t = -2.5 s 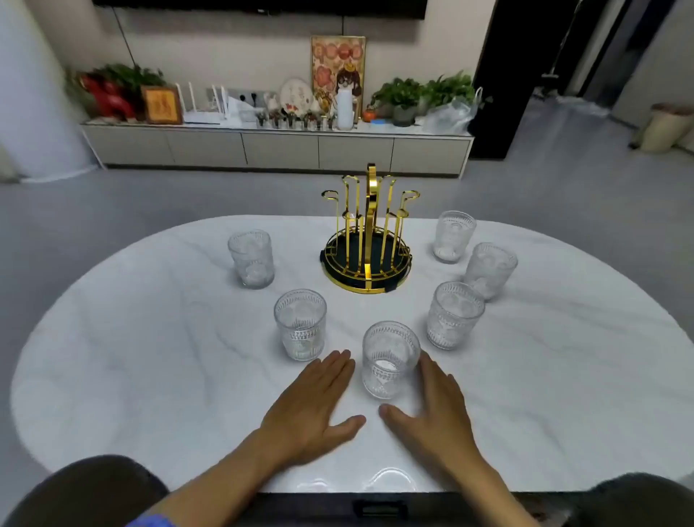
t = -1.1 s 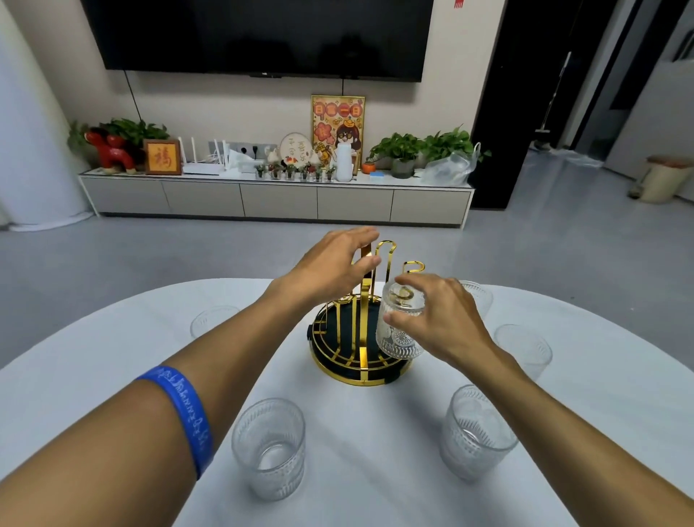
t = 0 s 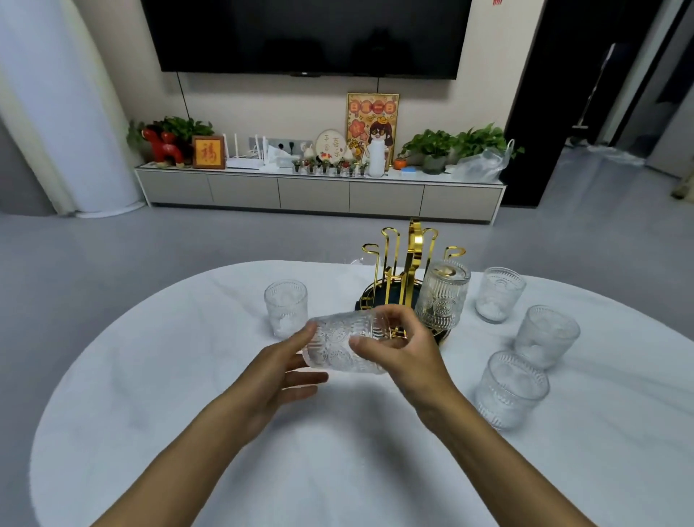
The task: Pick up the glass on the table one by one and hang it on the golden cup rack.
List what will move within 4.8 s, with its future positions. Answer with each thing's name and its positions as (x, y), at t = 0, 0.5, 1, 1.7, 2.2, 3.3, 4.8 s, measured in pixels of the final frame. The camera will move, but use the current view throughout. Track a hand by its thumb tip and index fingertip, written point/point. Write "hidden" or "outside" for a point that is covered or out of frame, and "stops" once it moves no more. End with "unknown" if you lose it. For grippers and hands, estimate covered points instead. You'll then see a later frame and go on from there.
clear ribbed glass: (347, 341) (376, 248) (390, 286) (395, 296) stops
clear ribbed glass: (510, 390) (510, 390) (510, 390) (510, 390) (486, 360) (490, 226) (474, 263)
left hand: (317, 327)/(328, 335) (394, 250)/(365, 215) (410, 295)/(396, 252) (402, 325)/(390, 289) (532, 415)/(502, 310) (457, 291)/(444, 263) (493, 308)/(484, 274)
right hand: (351, 342)/(371, 310) (417, 229)/(416, 215) (429, 250)/(414, 229) (483, 374)/(497, 321) (496, 374)/(508, 295) (475, 222)/(495, 197) (539, 301)/(545, 300)

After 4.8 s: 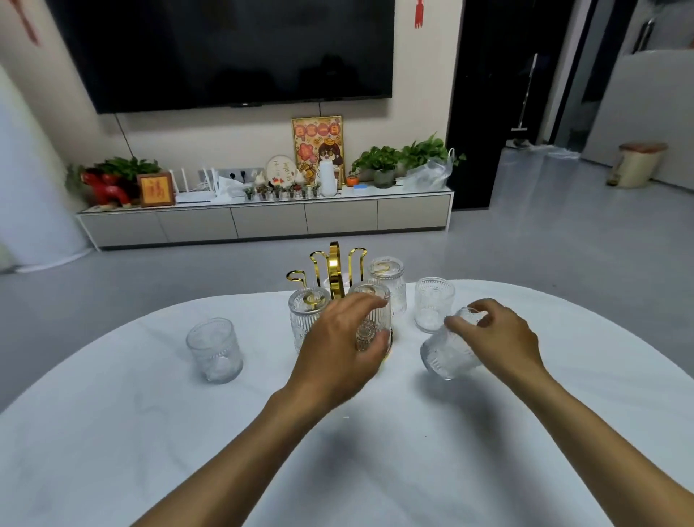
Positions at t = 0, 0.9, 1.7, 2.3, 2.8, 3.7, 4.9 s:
clear ribbed glass: (453, 346) (276, 253) (293, 290) stops
clear ribbed glass: (434, 303) (434, 303) (434, 303) (434, 303) (433, 301) (311, 282) (319, 258)
left hand: (392, 327)/(385, 293) (293, 257)/(269, 220) (296, 300)/(285, 259) (427, 422)/(422, 381) (431, 419)/(428, 377) (287, 294)/(307, 287) (328, 261)/(314, 235)
right hand: (448, 311)/(459, 308) (332, 252)/(335, 259) (337, 255)/(335, 239) (440, 352)/(463, 328) (415, 321)/(445, 301) (334, 313)/(342, 266) (324, 260)/(326, 235)

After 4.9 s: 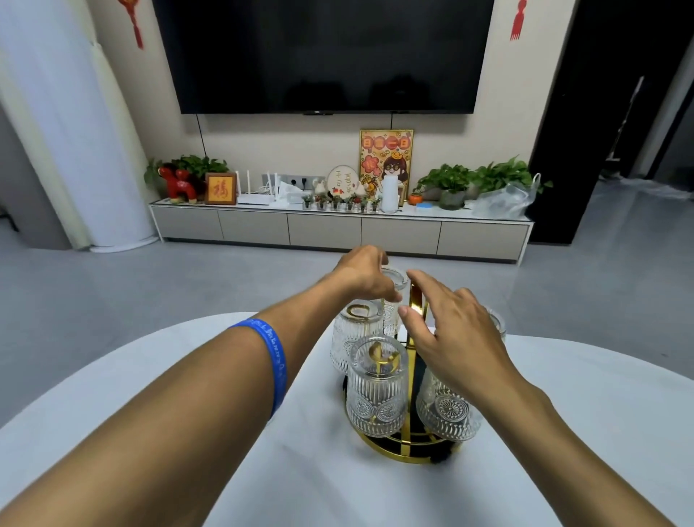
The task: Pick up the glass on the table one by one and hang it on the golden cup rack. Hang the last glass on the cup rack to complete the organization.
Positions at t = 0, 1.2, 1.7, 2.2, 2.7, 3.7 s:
clear ribbed glass: (391, 296) (383, 316) stops
clear ribbed glass: (249, 395) (249, 395) (239, 380) (521, 365) (481, 248) (437, 313)
left hand: (399, 297)/(383, 261) (289, 346)/(269, 304) (265, 372)/(237, 326) (479, 390)/(451, 282) (435, 296)/(422, 273) (436, 295)/(426, 275)
right hand: (403, 304)/(409, 269) (408, 385)/(400, 339) (407, 474)/(389, 439) (564, 326)/(505, 332) (461, 238)/(494, 216) (421, 303)/(444, 294)

